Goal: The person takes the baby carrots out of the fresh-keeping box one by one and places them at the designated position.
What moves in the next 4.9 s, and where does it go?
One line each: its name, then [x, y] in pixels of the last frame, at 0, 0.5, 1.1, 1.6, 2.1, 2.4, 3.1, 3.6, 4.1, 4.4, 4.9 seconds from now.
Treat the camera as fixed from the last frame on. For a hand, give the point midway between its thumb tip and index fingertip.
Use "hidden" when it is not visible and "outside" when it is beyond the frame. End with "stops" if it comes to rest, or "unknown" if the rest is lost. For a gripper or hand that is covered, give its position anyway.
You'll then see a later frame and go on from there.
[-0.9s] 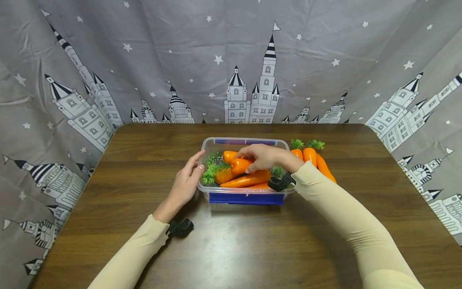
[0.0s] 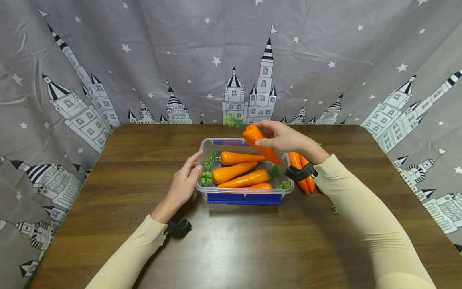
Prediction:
orange carrot with green top: [262, 144] [280, 145] [301, 152] [318, 156] [336, 158] [338, 161] [334, 169] stops
right hand: [245, 137] [268, 129] [292, 136] [310, 142] [326, 145] [326, 147] [324, 156] [323, 156] [326, 156] [328, 144] [301, 130]

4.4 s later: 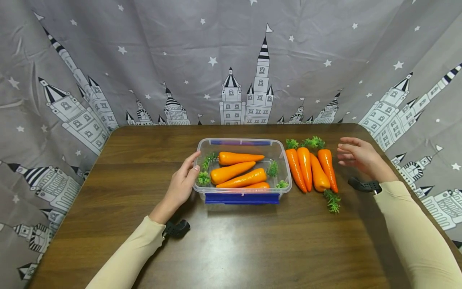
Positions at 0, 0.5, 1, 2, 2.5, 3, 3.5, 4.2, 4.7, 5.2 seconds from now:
orange carrot with green top: [231, 171] [231, 171] [231, 171] [231, 171] [231, 173] [233, 173] [234, 173] [234, 173] [231, 170] [230, 160]
right hand: [325, 143] [298, 129] [250, 133] [216, 166] [217, 172] [219, 171] [218, 175] [215, 176] [212, 170] [212, 156]

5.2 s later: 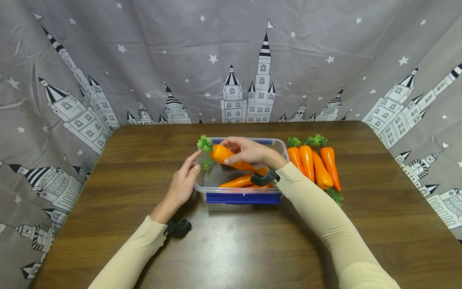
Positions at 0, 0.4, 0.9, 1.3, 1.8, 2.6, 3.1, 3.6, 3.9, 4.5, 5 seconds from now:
orange carrot with green top: [231, 159] [228, 152] [232, 151] [244, 153] [275, 152] [334, 156] [347, 160] [345, 166] [343, 169] stops
right hand: [213, 155] [215, 144] [221, 135] [233, 136] [264, 134] [320, 138] [335, 144] [333, 149] [331, 153] [331, 153] [335, 155]

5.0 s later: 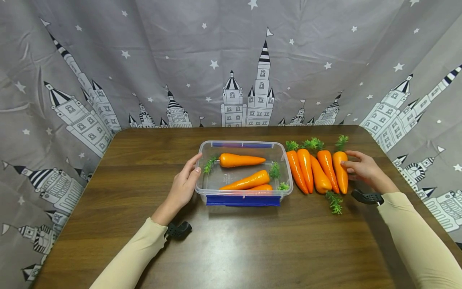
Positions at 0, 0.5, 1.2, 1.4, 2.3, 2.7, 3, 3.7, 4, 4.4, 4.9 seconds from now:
right hand: [333, 158] [330, 157] [337, 149] [332, 143] [268, 143] [240, 156] [229, 167] [230, 181] [232, 184] stops

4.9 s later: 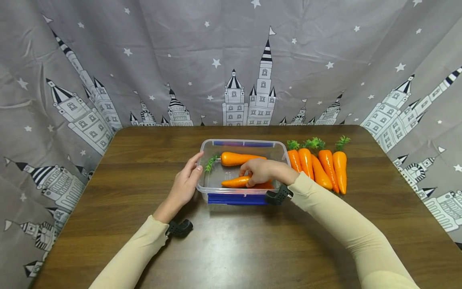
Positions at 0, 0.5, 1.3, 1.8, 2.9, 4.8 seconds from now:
orange carrot with green top: [248, 181] [249, 180] [249, 172] [250, 164] [282, 144] [363, 171]
right hand: [235, 182] [236, 180] [238, 172] [239, 161] [269, 136] [346, 166]

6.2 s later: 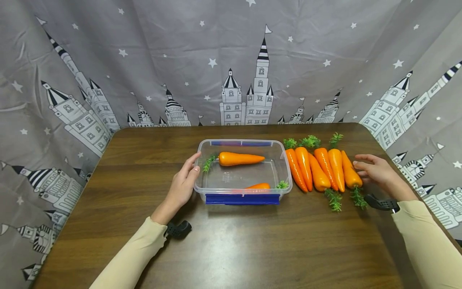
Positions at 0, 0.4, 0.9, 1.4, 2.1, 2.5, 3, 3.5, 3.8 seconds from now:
right hand: [345, 160] [341, 146] [306, 136] [266, 140] [226, 166] [225, 172] [227, 183] [229, 187] [229, 187]

